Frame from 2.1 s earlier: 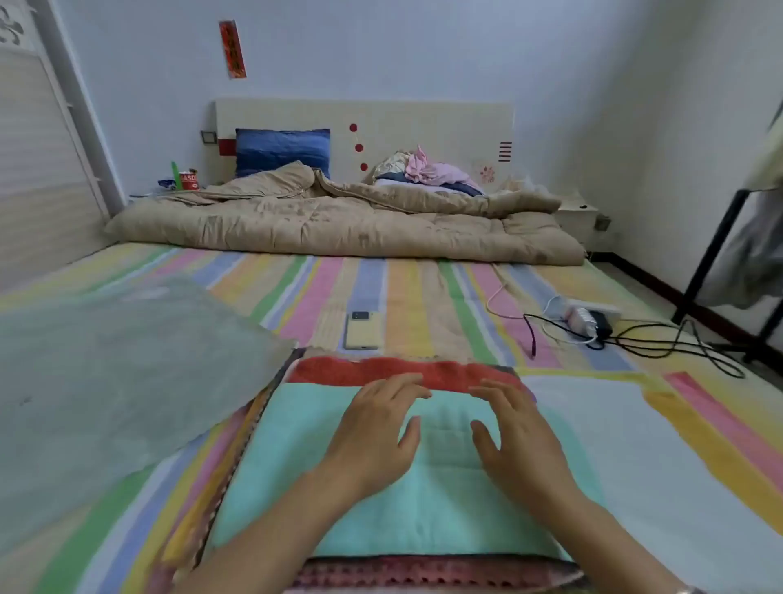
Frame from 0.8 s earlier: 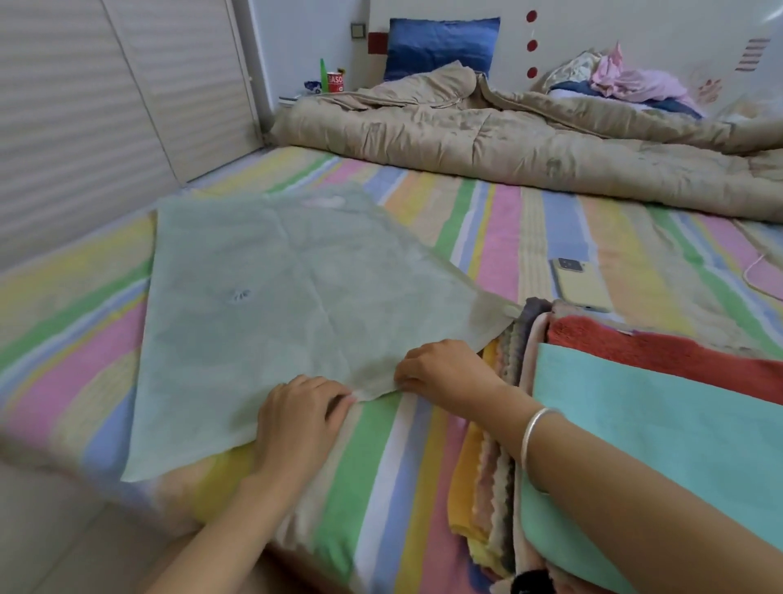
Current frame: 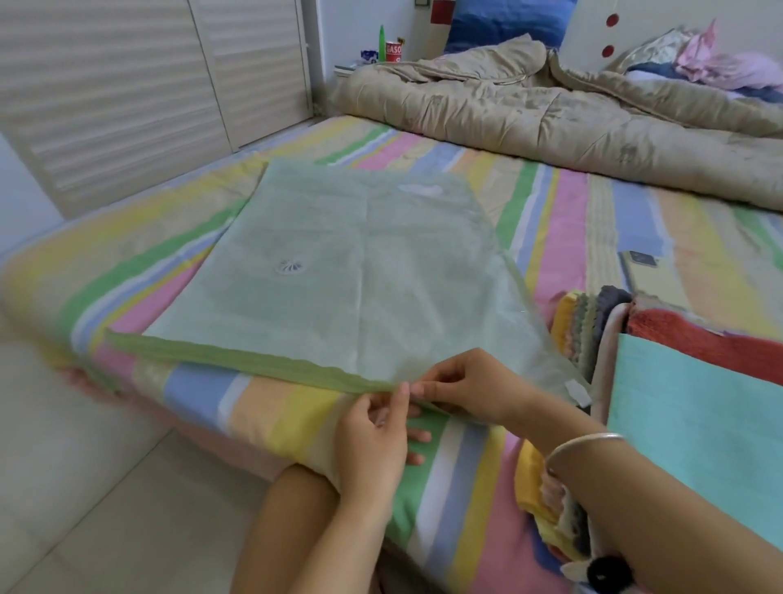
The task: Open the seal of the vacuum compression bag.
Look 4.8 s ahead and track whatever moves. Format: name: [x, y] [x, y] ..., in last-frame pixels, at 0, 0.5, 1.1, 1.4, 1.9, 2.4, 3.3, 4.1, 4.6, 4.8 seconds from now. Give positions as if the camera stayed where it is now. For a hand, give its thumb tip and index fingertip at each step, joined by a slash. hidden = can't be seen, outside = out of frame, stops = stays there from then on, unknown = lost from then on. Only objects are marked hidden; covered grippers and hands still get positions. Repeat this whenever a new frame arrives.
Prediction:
translucent green vacuum compression bag: [361, 276] [358, 275] [356, 278] [355, 274] [357, 264] [357, 275] [394, 252] [374, 266] [373, 262] [387, 263]
left hand: [400, 382]/[407, 398] [397, 397]/[403, 406] [390, 404]/[400, 417] [391, 400]/[403, 415] [414, 369]/[420, 410] [404, 386]/[418, 406] [413, 403]/[420, 432] [349, 331]/[346, 367] [390, 344]/[388, 373] [382, 334]/[375, 350]
right hand: [409, 386]/[416, 396] [412, 391]/[413, 398] [414, 381]/[416, 386] [417, 368]/[419, 376] [425, 330]/[428, 336] [451, 400]/[437, 386] [545, 172]/[543, 175] [469, 313]/[457, 266] [405, 175]/[411, 184] [437, 114]/[438, 122]

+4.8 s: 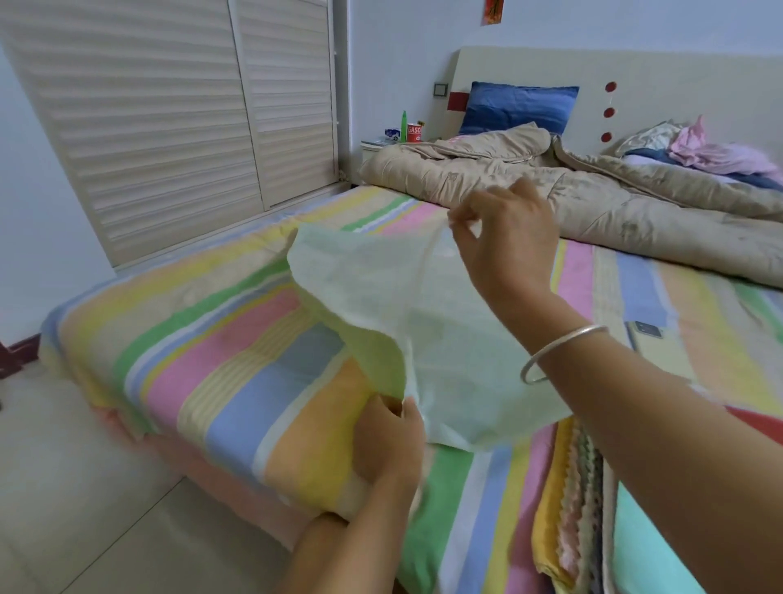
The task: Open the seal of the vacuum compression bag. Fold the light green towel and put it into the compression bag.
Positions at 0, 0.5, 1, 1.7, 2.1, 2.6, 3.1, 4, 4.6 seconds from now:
light green towel: [655, 551] [655, 551] [655, 551] [655, 551] outside outside [747, 573] [738, 558] [748, 559]
left hand: [406, 391]/[399, 406] [318, 363]/[320, 380] [397, 395]/[386, 427] outside outside [778, 510]/outside [689, 464]/[651, 488] [660, 464]/[641, 397] outside
right hand: [463, 215]/[464, 220] [466, 273]/[468, 276] [441, 347]/[431, 321] outside outside outside outside/[778, 451] outside outside

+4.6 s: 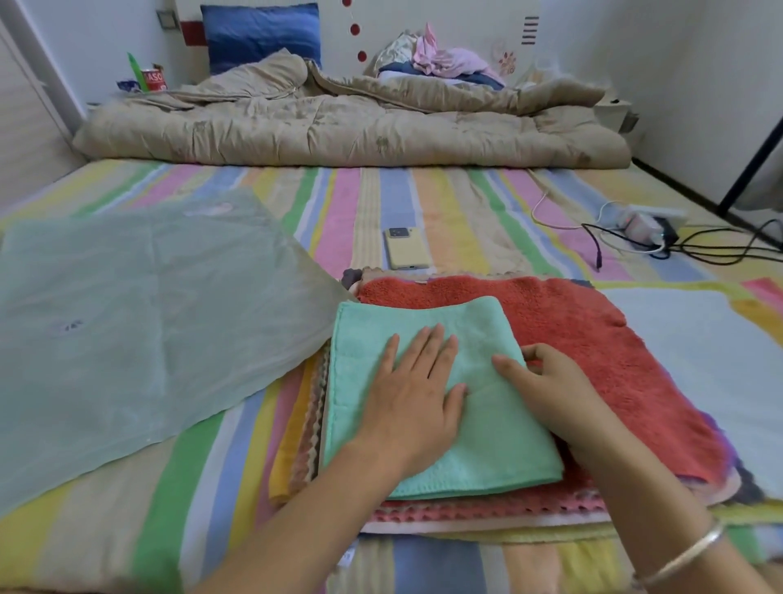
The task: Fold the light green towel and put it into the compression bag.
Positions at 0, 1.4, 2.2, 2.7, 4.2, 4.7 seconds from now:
translucent green vacuum compression bag: [141, 316] [141, 316] [141, 316] [141, 316] [144, 360] [221, 339]
light green towel: [440, 394] [388, 394] [445, 361] [378, 309] [256, 378] [188, 305]
left hand: [462, 381]/[453, 328] [356, 358]/[328, 334] [361, 353]/[392, 335] [307, 268]/[312, 235] [59, 321]/[68, 332] outside
right hand: [490, 356]/[499, 362] [382, 390]/[413, 333] [386, 375]/[442, 346] [343, 309]/[359, 287] [165, 342]/[179, 340] [164, 325]/[158, 307]

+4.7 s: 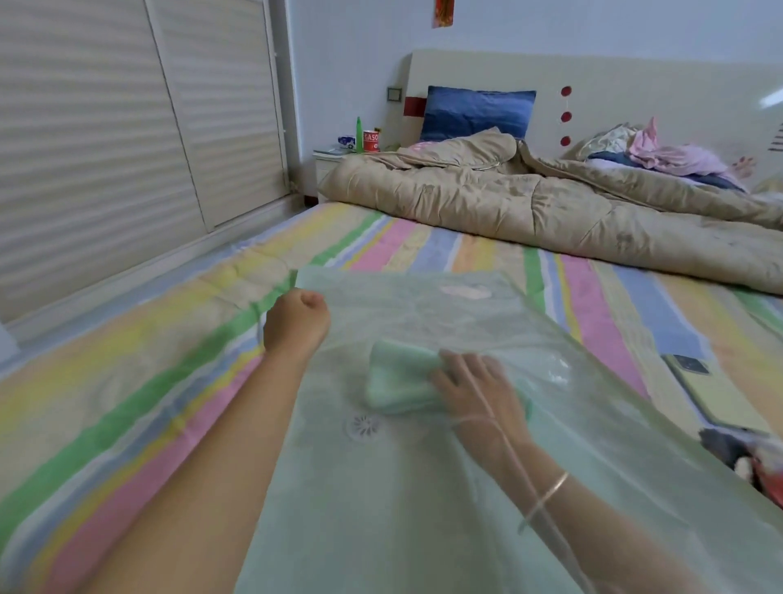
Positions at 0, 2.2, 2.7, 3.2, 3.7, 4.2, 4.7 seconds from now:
translucent green vacuum compression bag: [459, 429] [405, 329] [396, 330] [427, 336] [417, 327] [408, 317] [402, 312]
light green towel: [434, 380] [380, 300] [385, 297] [391, 294] [386, 291] [375, 286] [368, 281]
left hand: [312, 301]/[320, 300] [365, 319]/[335, 301] [367, 319]/[338, 304] [369, 297]/[342, 285] [349, 284]/[343, 290] [364, 291]/[328, 271] [353, 279]/[335, 267]
right hand: [448, 415]/[446, 392] [388, 303]/[378, 294] unknown

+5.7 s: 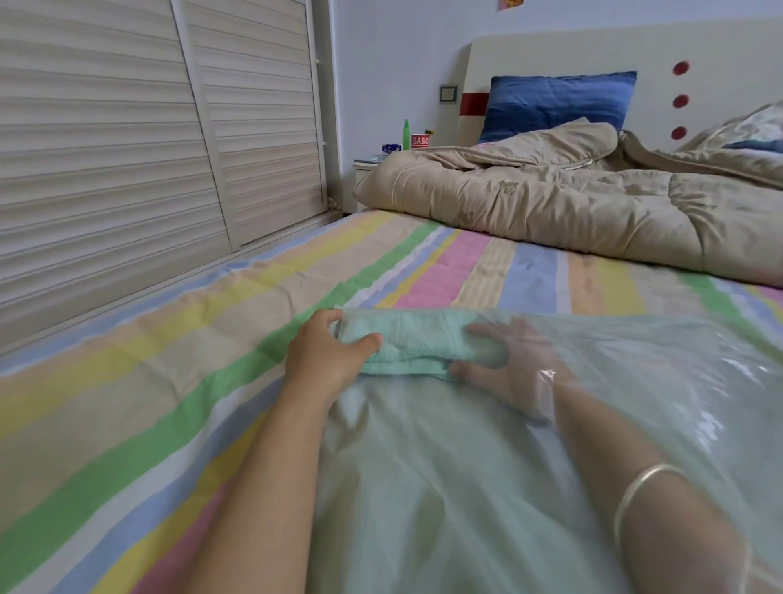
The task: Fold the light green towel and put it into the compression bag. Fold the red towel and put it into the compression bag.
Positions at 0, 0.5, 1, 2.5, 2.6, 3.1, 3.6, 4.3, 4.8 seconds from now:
translucent green vacuum compression bag: [526, 453] outside stops
light green towel: [422, 343] [448, 339] stops
left hand: [380, 331]/[342, 307] [388, 336]/[356, 295] unknown
right hand: [449, 366]/[463, 323] [519, 422]/[533, 409] unknown

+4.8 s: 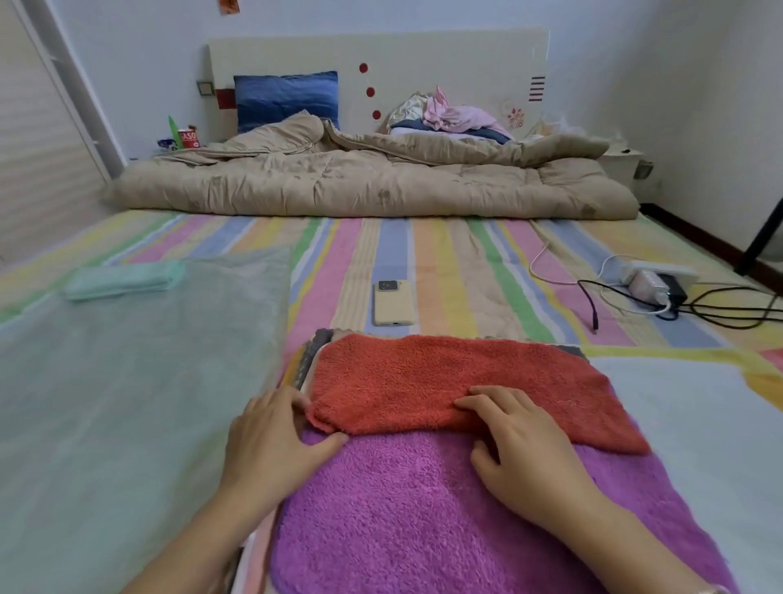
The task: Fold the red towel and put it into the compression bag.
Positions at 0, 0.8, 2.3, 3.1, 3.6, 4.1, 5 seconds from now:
red towel: [459, 389] [457, 390] [404, 380] [393, 382] [395, 384] [370, 386] [212, 413]
left hand: [349, 436]/[312, 414] [300, 392]/[319, 380] [373, 338]/[367, 349] [347, 344]/[343, 309] [368, 362]/[387, 329] [350, 363]/[341, 346] [206, 376]/[238, 392]
right hand: [482, 452]/[459, 411] [545, 431]/[540, 403] [454, 376]/[429, 359] [448, 387]/[430, 347] [397, 373]/[394, 323] [417, 364]/[404, 339] [202, 389]/[217, 328]

